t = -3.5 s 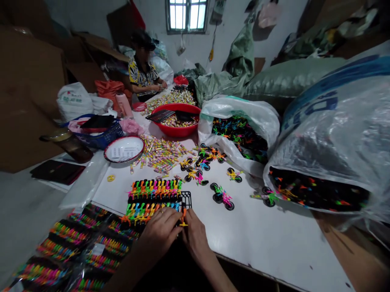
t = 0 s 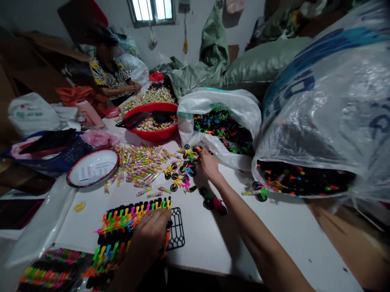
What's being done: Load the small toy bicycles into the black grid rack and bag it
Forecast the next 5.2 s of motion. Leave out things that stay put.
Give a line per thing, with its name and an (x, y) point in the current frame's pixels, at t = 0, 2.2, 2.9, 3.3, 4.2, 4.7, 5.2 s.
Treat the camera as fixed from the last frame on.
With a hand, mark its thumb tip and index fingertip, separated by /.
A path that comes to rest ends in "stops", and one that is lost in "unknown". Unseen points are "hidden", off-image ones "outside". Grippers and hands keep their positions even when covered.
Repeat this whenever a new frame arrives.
black grid rack: (140, 235) (129, 242) (132, 228) (131, 232) (129, 248) (128, 242) (130, 245)
yellow toy bicycle with blue fork: hidden hidden (174, 164) (178, 166) (178, 216) (168, 215) (167, 208)

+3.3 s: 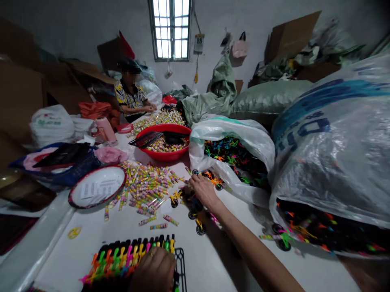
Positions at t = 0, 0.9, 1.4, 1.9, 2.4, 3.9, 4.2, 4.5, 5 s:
black grid rack: (133, 278) outside outside outside outside outside stops
yellow toy bicycle with blue fork: (190, 193) (189, 261) (179, 259) (178, 249) (178, 249) (178, 249) (178, 249) (178, 249) hidden
blue and yellow toy bicycle: hidden (198, 207) (198, 207) (197, 205) (206, 210) (221, 214) (221, 214) (221, 214) (219, 216)
small candy stick: hidden hidden hidden hidden hidden (184, 191) (183, 198) (174, 214) (183, 221)
right hand: (193, 188)/(190, 187) (191, 260)/(188, 258) (182, 261)/(176, 257) (201, 206)/(199, 201) (208, 215)/(207, 209) (186, 197)/(185, 198) (183, 207)/(185, 208) (218, 203)/(216, 197) (222, 211)/(218, 201)

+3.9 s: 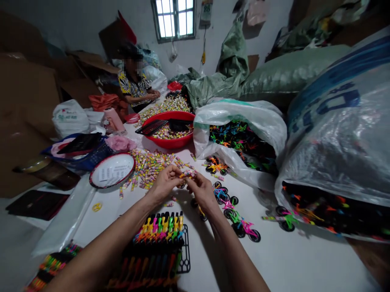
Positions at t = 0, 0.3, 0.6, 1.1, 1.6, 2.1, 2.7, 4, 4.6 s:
black grid rack: (152, 250) (152, 250) (152, 250) (152, 250) (152, 250) (152, 250) (152, 250) (152, 250) (142, 252)
blue and yellow toy bicycle: (222, 194) (222, 194) (222, 194) (219, 197) (202, 220) (206, 232) (214, 257) (201, 256) (183, 261)
small candy stick: (186, 174) (185, 180) (176, 193) (184, 199) (176, 211) (188, 232) (191, 251) hidden hidden
left hand: (184, 178)/(181, 173) (190, 183)/(189, 182) (184, 178)/(187, 182) (200, 200)/(197, 193) (198, 214)/(192, 204) (202, 233)/(202, 229) (207, 257)/(207, 254) (181, 234)/(187, 224) (181, 285)/(187, 279)
right hand: (187, 179)/(187, 180) (185, 188)/(187, 189) (220, 186)/(218, 181) (224, 192)/(220, 184) (203, 214)/(200, 220) (207, 226)/(207, 228) (216, 248)/(217, 249) (194, 262)/(192, 263) (187, 272)/(181, 273)

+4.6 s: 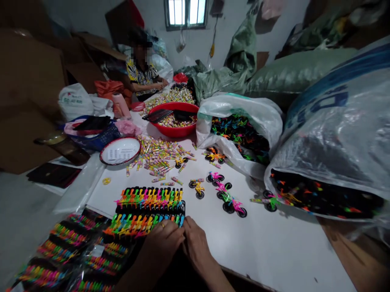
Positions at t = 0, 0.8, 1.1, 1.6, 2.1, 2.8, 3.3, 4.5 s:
yellow toy bicycle: (181, 163) (181, 163) (181, 163) (179, 162) (178, 179) (193, 190) (193, 193) (208, 201)
small candy stick: (199, 181) (196, 178) (184, 173) (159, 166) (163, 171) (182, 192) (185, 198) hidden
left hand: (179, 236)/(184, 234) (179, 228)/(183, 223) (179, 180)/(187, 167) (160, 168)/(158, 168) (173, 178)/(172, 171) (190, 193)/(189, 191) (190, 197)/(192, 198) (186, 203)/(190, 190)
right hand: (184, 234)/(179, 234) (204, 178)/(201, 178) (191, 179)/(186, 176) (183, 157)/(181, 157) (174, 184)/(176, 181) (196, 188)/(196, 195) (194, 191)/(197, 200) (199, 208)/(198, 206)

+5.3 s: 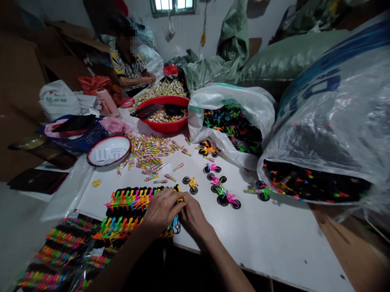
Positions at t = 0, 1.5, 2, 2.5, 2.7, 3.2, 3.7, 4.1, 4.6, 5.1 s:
black grid rack: (140, 213) (140, 214) (139, 212) (139, 213) (139, 214) (137, 213) (142, 214) (128, 202) stops
yellow toy bicycle: (180, 200) (177, 197) (175, 194) (174, 193) (175, 192) (173, 189) (165, 180) stops
pink and yellow toy bicycle: hidden hidden hidden hidden hidden (206, 146) (206, 146) (206, 146) (205, 146) (214, 187)
small candy stick: hidden hidden hidden hidden hidden (184, 152) (186, 148) (175, 166) (184, 185) (191, 185)
left hand: (183, 202)/(185, 196) (182, 204)/(182, 206) (177, 202)/(179, 206) (175, 200)/(177, 203) (173, 198)/(177, 198) (176, 198)/(179, 199) (174, 201)/(179, 204) (173, 176)/(172, 169) (188, 190)/(190, 188) (200, 188)/(199, 190)
right hand: (181, 203)/(176, 200) (187, 213)/(181, 202) (177, 205)/(175, 206) (176, 202)/(175, 203) (175, 199)/(175, 200) (176, 201)/(174, 202) (189, 153)/(188, 152) (179, 175)/(178, 172) (211, 147)/(208, 146) (219, 188)/(214, 193)

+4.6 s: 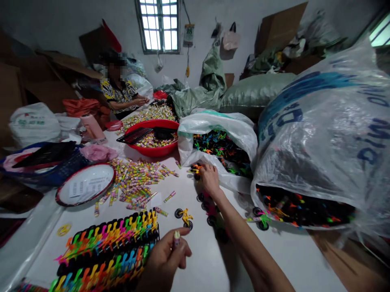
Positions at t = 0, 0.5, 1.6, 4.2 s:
black grid rack: (107, 253) (107, 253) (107, 253) (146, 227)
pink and yellow toy bicycle: (197, 170) (210, 224) (188, 234) hidden
small candy stick: (177, 238) (185, 233) hidden hidden
left hand: (182, 234)/(184, 228) (195, 227)/(194, 228) (187, 243)/(185, 238) (49, 218)/(51, 222)
right hand: (202, 172)/(199, 170) (216, 226)/(211, 231) (190, 237)/(189, 236) (73, 242)/(70, 236)

